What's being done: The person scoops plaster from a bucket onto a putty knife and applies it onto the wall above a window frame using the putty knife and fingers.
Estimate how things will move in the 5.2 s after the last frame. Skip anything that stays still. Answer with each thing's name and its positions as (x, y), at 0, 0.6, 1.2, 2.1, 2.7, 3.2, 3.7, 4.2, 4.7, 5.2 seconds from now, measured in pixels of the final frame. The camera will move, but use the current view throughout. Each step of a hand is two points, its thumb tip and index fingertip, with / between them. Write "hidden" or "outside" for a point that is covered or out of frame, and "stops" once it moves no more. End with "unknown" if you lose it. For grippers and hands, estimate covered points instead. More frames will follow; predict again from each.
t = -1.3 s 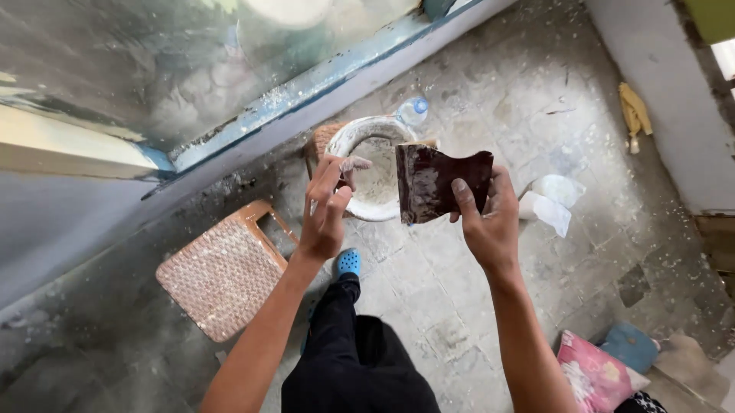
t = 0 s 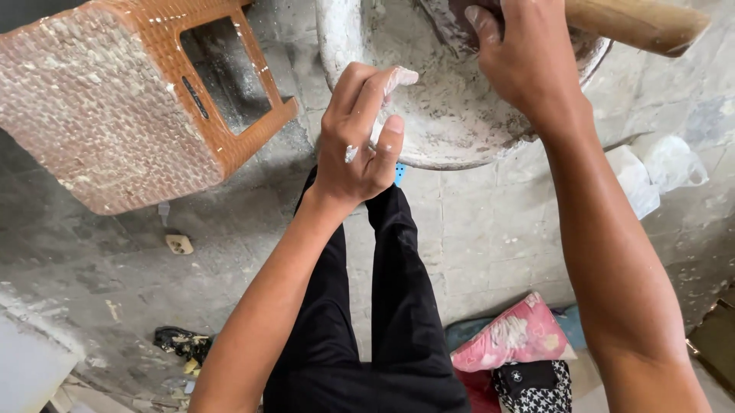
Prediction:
dark maroon putty knife: (457, 21) (441, 29) (436, 39) (491, 55) (550, 69) outside hidden hidden hidden hidden
left hand: (399, 115)/(403, 73) (387, 126)/(400, 78) (385, 131)/(401, 79) (384, 129)/(393, 79) (369, 145)/(381, 88) unknown
right hand: (472, 14)/outside (461, 33)/outside (454, 44)/outside (514, 55)/(521, 18) (579, 82)/(588, 39) unknown

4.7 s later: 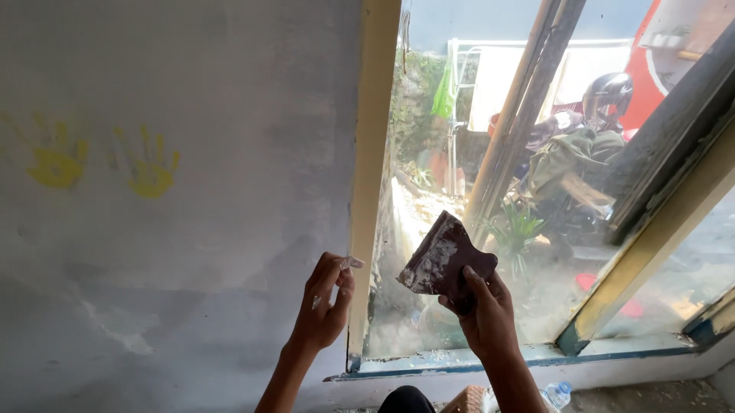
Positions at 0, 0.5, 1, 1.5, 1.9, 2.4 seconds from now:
dark maroon putty knife: (447, 263) (444, 223) (473, 196) (529, 94) outside outside
left hand: (349, 278)/(358, 267) (371, 222)/(381, 216) (397, 150)/(407, 140) (408, 71)/(415, 58) outside outside
right hand: (472, 271)/(464, 261) (467, 232)/(461, 221) (491, 194)/(492, 179) (550, 105)/(559, 80) outside outside

